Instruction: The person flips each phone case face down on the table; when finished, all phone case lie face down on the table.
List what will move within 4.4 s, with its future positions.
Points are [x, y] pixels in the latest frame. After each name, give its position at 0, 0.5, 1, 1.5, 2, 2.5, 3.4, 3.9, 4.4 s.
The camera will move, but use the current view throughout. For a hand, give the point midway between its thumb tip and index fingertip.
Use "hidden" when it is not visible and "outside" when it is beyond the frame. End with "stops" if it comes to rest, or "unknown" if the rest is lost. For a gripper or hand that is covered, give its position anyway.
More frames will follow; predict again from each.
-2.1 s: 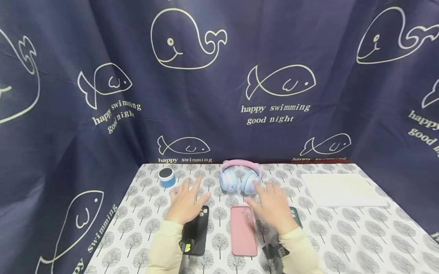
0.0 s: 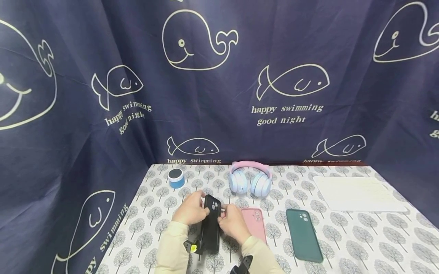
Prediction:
black phone case: [211, 223] [212, 225] [214, 224] [213, 224] [216, 225] [215, 213] [212, 219] [211, 224] [212, 226]
left hand: [210, 204] [213, 204] [216, 205] [215, 203] [214, 209] [219, 202] [208, 214] [207, 217] [218, 200]
right hand: [224, 215] [223, 220] [224, 221] [222, 212] [218, 213] [220, 201] [222, 210] [220, 221] [233, 205]

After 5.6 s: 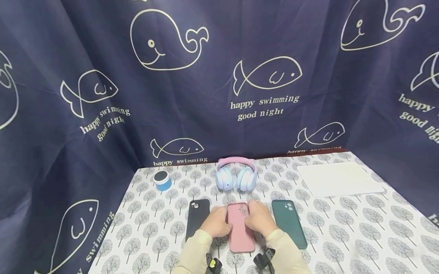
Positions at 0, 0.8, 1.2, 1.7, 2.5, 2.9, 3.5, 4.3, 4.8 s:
pink phone case: [240, 227] [233, 222] [231, 223] [234, 223] [235, 224] [231, 216] [237, 224] stops
left hand: [235, 224] [232, 207] [238, 205] [243, 209] [237, 209] [232, 204] [234, 216] [244, 214] [280, 224]
right hand: [254, 218] [249, 216] [243, 216] [239, 216] [239, 207] [242, 201] [249, 210] [260, 203] [300, 214]

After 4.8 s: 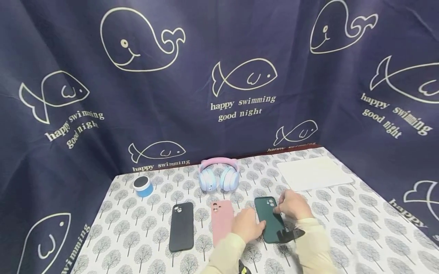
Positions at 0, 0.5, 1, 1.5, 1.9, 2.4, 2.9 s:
dark green phone case: [271, 219] [266, 216] [261, 212] [259, 212] [259, 214] [263, 211] [262, 206]
left hand: [264, 220] [261, 215] [263, 205] [266, 206] [268, 207] [254, 199] [256, 201]
right hand: [283, 209] [281, 209] [268, 207] [261, 208] [263, 198] [267, 201] [269, 195]

